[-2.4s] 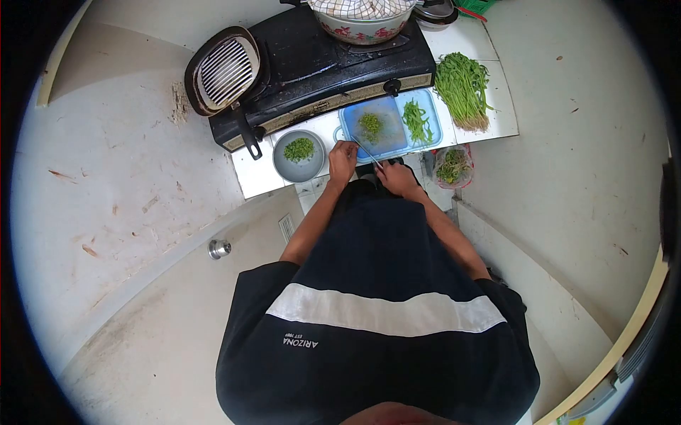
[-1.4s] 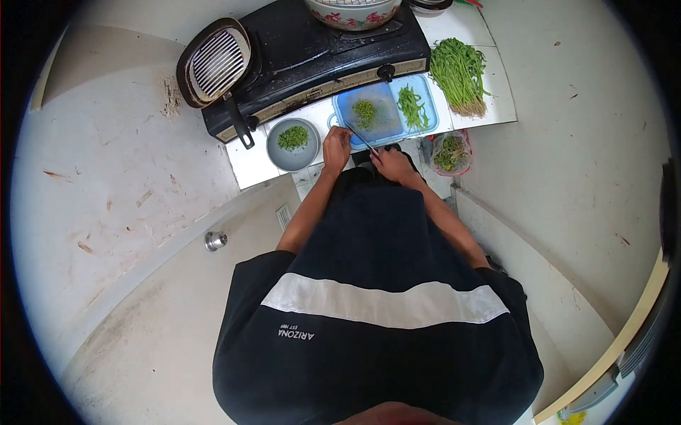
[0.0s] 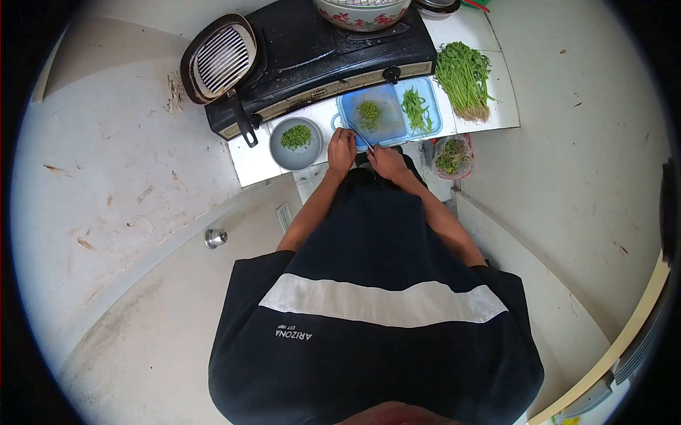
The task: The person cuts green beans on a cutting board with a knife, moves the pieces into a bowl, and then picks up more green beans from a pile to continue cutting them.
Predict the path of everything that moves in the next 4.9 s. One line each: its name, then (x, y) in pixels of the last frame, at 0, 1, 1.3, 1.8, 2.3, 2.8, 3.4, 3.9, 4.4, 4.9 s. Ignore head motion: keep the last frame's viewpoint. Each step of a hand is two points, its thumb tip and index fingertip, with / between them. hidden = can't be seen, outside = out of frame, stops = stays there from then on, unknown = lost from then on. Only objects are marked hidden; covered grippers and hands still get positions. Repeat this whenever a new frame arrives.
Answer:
red-handled kitchen knife: (365, 140) (368, 145) (368, 145) (368, 146) (369, 147) (369, 149) (373, 138) (380, 129) (401, 136) (388, 135)
left hand: (352, 137)/(353, 135) (354, 137)/(352, 133) (356, 136)/(353, 133) (356, 136)/(352, 134) (356, 137)/(353, 135) (355, 138)/(353, 135) (351, 139)/(352, 136) (369, 140)/(374, 123) (364, 133)/(373, 118) (350, 139)/(348, 123)
right hand: (368, 154)/(378, 154) (373, 160)/(381, 161) (373, 160)/(382, 161) (373, 161)/(382, 164) (373, 161)/(383, 164) (374, 163)/(383, 162) (380, 154)/(389, 153) (389, 142)/(400, 141) (408, 150)/(417, 147) (403, 140)/(407, 132)

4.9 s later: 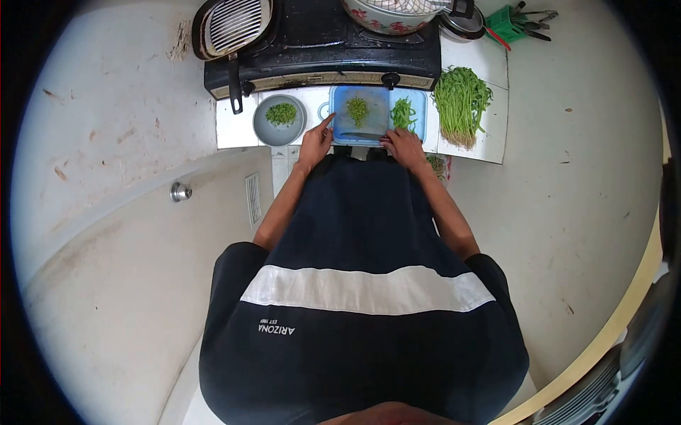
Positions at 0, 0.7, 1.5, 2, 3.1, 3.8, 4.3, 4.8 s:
red-handled kitchen knife: (369, 136) (370, 113) (385, 122) (369, 119) (411, 124) (435, 151) (436, 155) (438, 135)
left hand: (331, 130)/(334, 114) (331, 130)/(330, 114) (351, 125)/(357, 103) (337, 133)/(335, 112) (357, 118)/(359, 100) (403, 132)/(404, 124) (402, 126)/(400, 122) (413, 121)/(413, 122)
right hand: (382, 144)/(388, 138) (381, 119)/(388, 113) (396, 130)/(404, 124) (381, 126)/(388, 119) (410, 131)/(417, 130) (435, 166)/(436, 172) (435, 172)/(437, 176) (429, 145)/(428, 147)

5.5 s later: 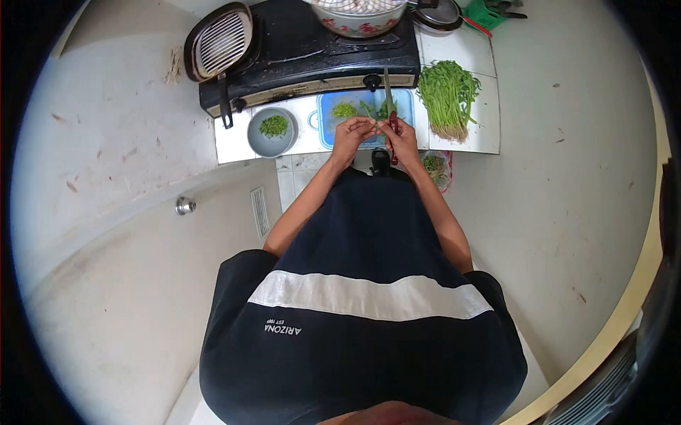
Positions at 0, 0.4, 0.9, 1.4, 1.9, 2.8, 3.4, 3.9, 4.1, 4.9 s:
red-handled kitchen knife: (390, 106) (367, 112) (350, 111) (343, 112) (356, 115) (361, 142) (360, 146) (357, 146) (352, 141) (351, 141)
green bean stalk: (373, 123) (358, 131) (342, 130) (332, 130) (348, 135) (341, 132) (342, 132) (343, 133) (343, 133) hidden
left hand: (371, 121)/(373, 121) (356, 128)/(357, 127) (333, 126)/(337, 123) (321, 128)/(312, 113) (341, 138)/(343, 133) stops
right hand: (380, 124)/(380, 124) (362, 130)/(362, 133) (348, 135)/(348, 138) (341, 132)/(343, 135) (353, 134)/(354, 138) (367, 153)/(374, 153) (364, 161)/(374, 159) (362, 162)/(371, 156) (357, 158)/(366, 153) (358, 157)/(367, 154)

